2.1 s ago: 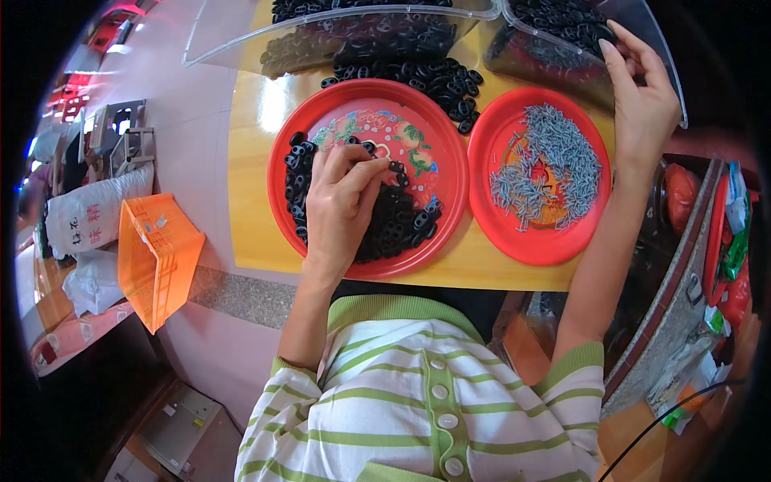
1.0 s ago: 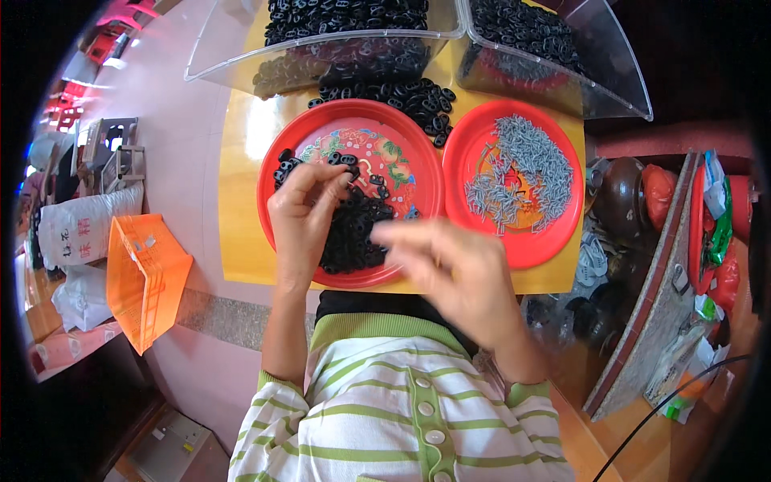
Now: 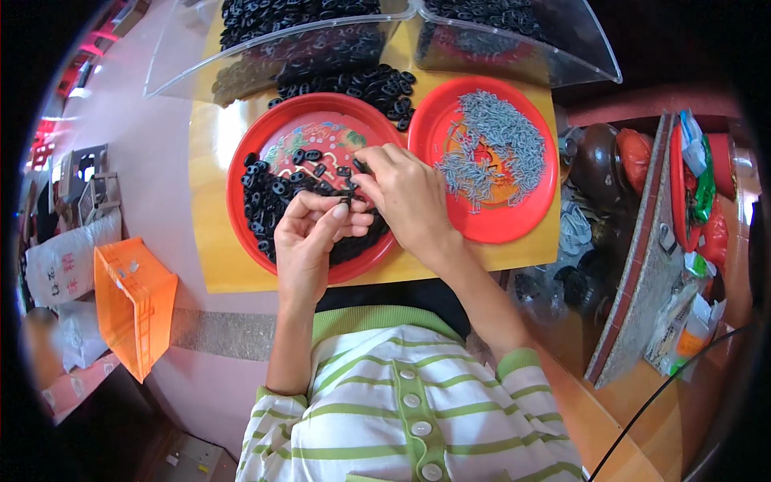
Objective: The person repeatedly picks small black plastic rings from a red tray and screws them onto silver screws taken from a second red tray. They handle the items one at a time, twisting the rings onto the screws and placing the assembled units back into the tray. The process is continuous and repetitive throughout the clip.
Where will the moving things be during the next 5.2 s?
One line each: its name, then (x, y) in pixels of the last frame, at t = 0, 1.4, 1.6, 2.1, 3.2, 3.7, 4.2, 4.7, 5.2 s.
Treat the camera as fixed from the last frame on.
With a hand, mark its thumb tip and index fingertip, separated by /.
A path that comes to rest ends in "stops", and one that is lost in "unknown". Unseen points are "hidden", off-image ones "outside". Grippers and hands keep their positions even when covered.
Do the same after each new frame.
black oval plastic piece: (346, 201) (357, 196) (356, 197) (361, 201) (365, 205) (338, 205) (334, 196) (341, 200) (349, 200)
black oval plastic shell: (360, 166) (357, 167) (357, 167) (357, 167) (357, 167) (360, 160) (353, 183) (356, 197) (355, 200)
small silver screw: hidden (384, 199) (367, 210) (375, 199) (369, 206) (348, 207) hidden hidden hidden
left hand: (337, 208)/(338, 203) (354, 204)/(355, 190) (356, 205)/(361, 193) (355, 207)/(364, 199) (360, 210)/(370, 207) (335, 212)/(343, 206) (331, 202)/(340, 199) (338, 205)/(345, 204) (341, 207)/(354, 202)
right hand: (363, 176)/(368, 158) (396, 197)/(399, 190) (382, 212)/(383, 203) (388, 200)/(387, 191) (381, 208)/(378, 203) (362, 165)/(368, 150) (368, 184)/(359, 170) (373, 200)/(361, 184) (374, 202)/(366, 185)

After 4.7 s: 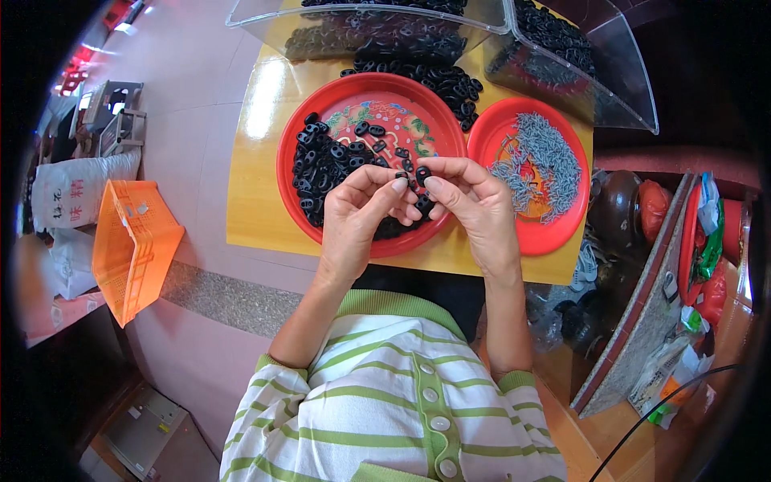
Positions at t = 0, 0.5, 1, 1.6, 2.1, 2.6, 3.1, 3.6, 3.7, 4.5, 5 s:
black oval plastic piece: (401, 176) (409, 178) (413, 175) (413, 178) (410, 186) (427, 187) (427, 209) (428, 193) (476, 132) hidden hidden
black oval plastic shell: (423, 175) (421, 177) (423, 173) (420, 177) (414, 185) (433, 187) (432, 209) (431, 191) (478, 130) hidden hidden
left hand: (398, 180)/(404, 181) (401, 182)/(412, 181) (405, 184)/(416, 177) (406, 186)/(415, 181) (401, 191)/(410, 192) (414, 184)/(420, 196) (419, 220)/(423, 197) (414, 201)/(419, 177) (402, 175)/(406, 149) (396, 159)/(397, 148) (420, 203)/(420, 194)
right hand: (435, 182)/(425, 166) (435, 184)/(429, 168) (434, 180)/(431, 168) (433, 182)/(428, 170) (426, 192)/(421, 177) (426, 204)/(438, 175) (429, 223)/(436, 203) (430, 204)/(432, 188) (477, 144)/(483, 126) (513, 147)/(517, 145) (501, 144)/(509, 143)

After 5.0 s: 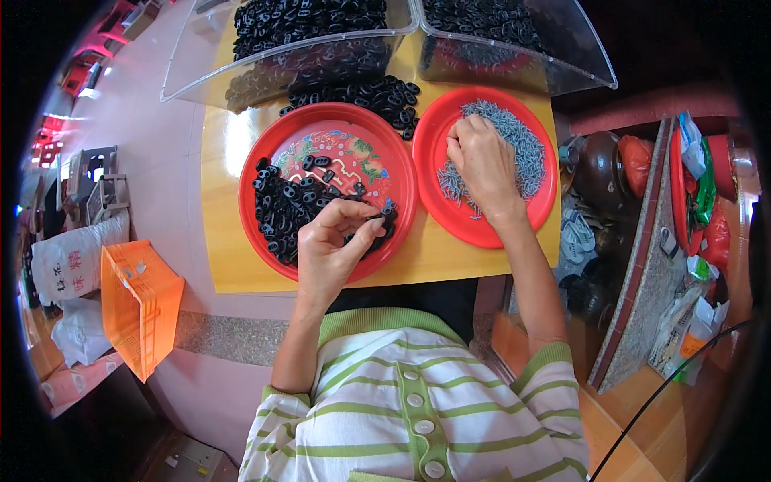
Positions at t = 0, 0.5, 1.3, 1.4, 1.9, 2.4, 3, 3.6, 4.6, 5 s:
black oval plastic piece: (377, 218) (387, 218) (383, 213) (383, 214) (381, 216) (379, 214) (381, 213) (345, 223) (330, 198) (354, 201)
small silver screw: hidden (437, 146) (393, 206) (392, 207) (388, 210) (386, 214) (384, 211) (354, 224) hidden hidden
black oval plastic shell: (323, 161) (323, 161) (323, 161) (323, 161) (323, 161) (323, 161) (323, 161) (320, 161) (348, 188) (367, 193)
left hand: (375, 224)/(373, 214) (387, 226)/(389, 214) (377, 218)/(391, 209) (378, 219)/(391, 210) (376, 220)/(387, 213) (374, 218)/(381, 214) (374, 221)/(379, 214) (343, 230)/(343, 221) (328, 201)/(333, 200) (352, 205)/(355, 204)
right hand: (452, 141)/(460, 138) (445, 147)/(440, 146) (404, 209)/(398, 201) (404, 208)/(400, 200) (400, 213)/(394, 205) (399, 214)/(393, 207) (392, 215)/(396, 210) (334, 165)/(329, 150) (364, 190)/(360, 179) (383, 199)/(381, 186)

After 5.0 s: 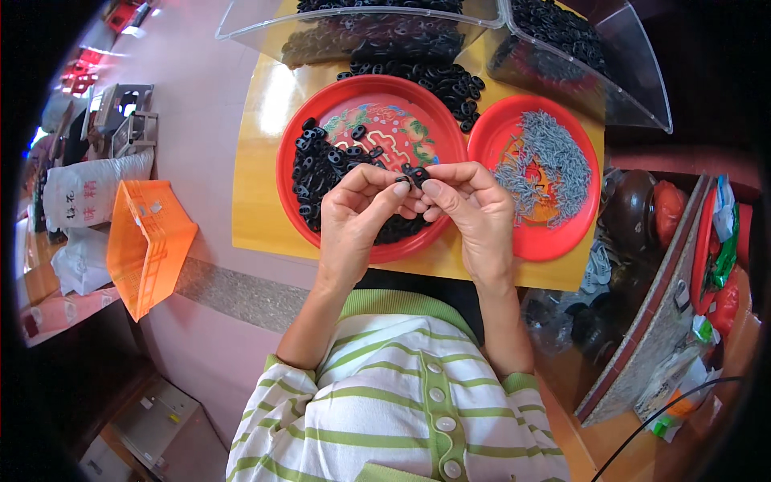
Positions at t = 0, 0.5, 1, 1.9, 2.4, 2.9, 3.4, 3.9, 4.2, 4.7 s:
black oval plastic piece: (404, 181) (427, 177) (432, 173) (431, 213) (608, 51) hidden hidden hidden hidden hidden
black oval plastic shell: (419, 176) (434, 176) (436, 173) (433, 211) (608, 50) hidden hidden hidden hidden hidden
black oval plastic piece: hidden hidden hidden hidden hidden hidden (415, 190) (400, 200) (406, 210) (414, 215)
left hand: (401, 185)/(403, 185) (420, 186)/(426, 183) (405, 171)/(416, 178) (423, 225)/(424, 213) (376, 161)/(368, 145) (379, 161)/(371, 149) (411, 195)/(407, 183) (397, 205)/(397, 194) (399, 218)/(408, 205) (407, 220)/(422, 213)
right hand: (434, 186)/(433, 173) (448, 187)/(445, 173) (432, 190)/(446, 165) (432, 230)/(437, 213) (604, 56)/(615, 39) (508, 157)/(513, 155) (495, 157)/(502, 155) (439, 209)/(437, 202) (442, 214)/(440, 205) (439, 220)/(435, 208)

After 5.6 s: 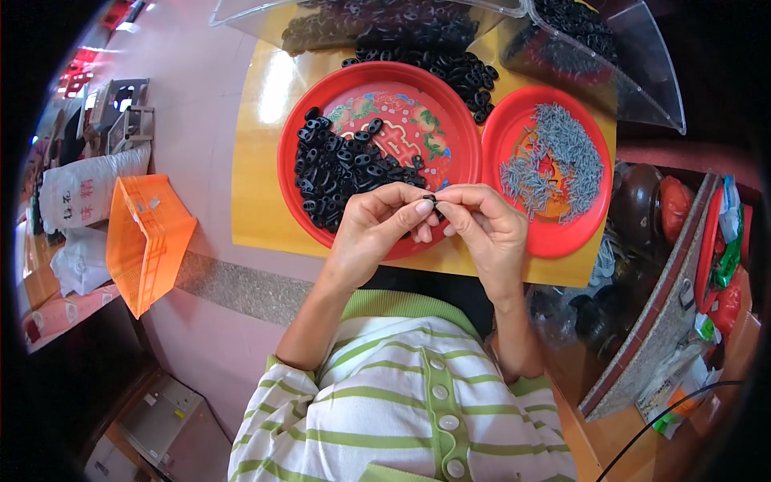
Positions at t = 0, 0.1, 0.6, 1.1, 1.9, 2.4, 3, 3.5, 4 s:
black oval plastic piece: (429, 199) (428, 200) (396, 197) (389, 195) (414, 189) (423, 182) (418, 178) (424, 184) (426, 180)
small silver screw: (436, 201) (437, 205) (405, 202) (400, 202) hidden hidden hidden hidden hidden
black oval plastic shell: (375, 125) (375, 125) (375, 125) (386, 121) (451, 171) (451, 167) (430, 177) stops
left hand: (424, 204)/(433, 205) (421, 204)/(431, 205) (393, 202)/(404, 199) (385, 200)/(399, 198) (407, 194)/(422, 191) (417, 186)/(428, 181) (412, 187)/(421, 175) (418, 189)/(431, 180) (405, 176)/(428, 174)
right hand: (447, 207)/(446, 196) (448, 209)/(446, 196) (416, 156)/(411, 147) (393, 126)/(390, 114) (463, 176)/(460, 156) (466, 178)/(460, 163) (447, 185)/(442, 170) (442, 193)/(438, 176) (431, 201)/(440, 166)

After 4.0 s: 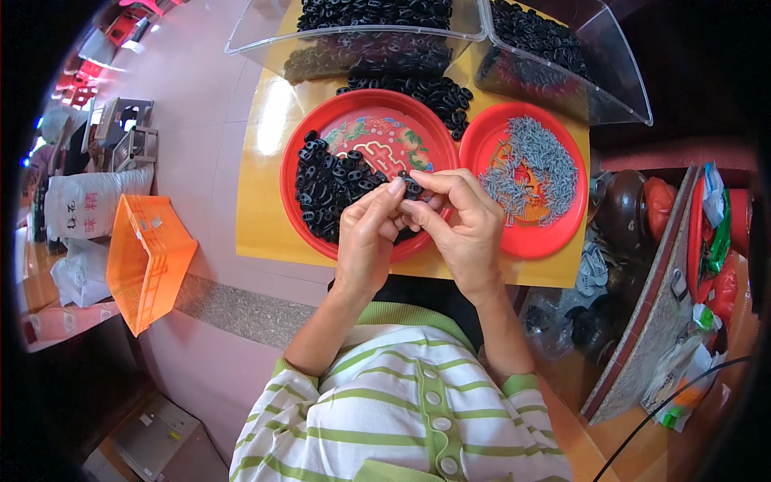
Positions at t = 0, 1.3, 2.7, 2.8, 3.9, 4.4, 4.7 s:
black oval plastic piece: hidden hidden hidden hidden (423, 191) (431, 200) (427, 207)
small silver screw: hidden hidden (450, 191) (448, 194) hidden (440, 197) (433, 207)
left hand: (391, 184)/(411, 183) (399, 184)/(399, 167) (439, 196)/(441, 183) (435, 199)/(440, 186) (418, 190)/(416, 189) (424, 199)/(433, 204) (420, 208)/(429, 207)
right hand: (413, 205)/(418, 174) (574, 41)/(585, 17) (461, 190)/(464, 177) (454, 194)/(460, 182) (476, 177)/(481, 173) (450, 204)/(451, 191) (445, 210)/(446, 204)

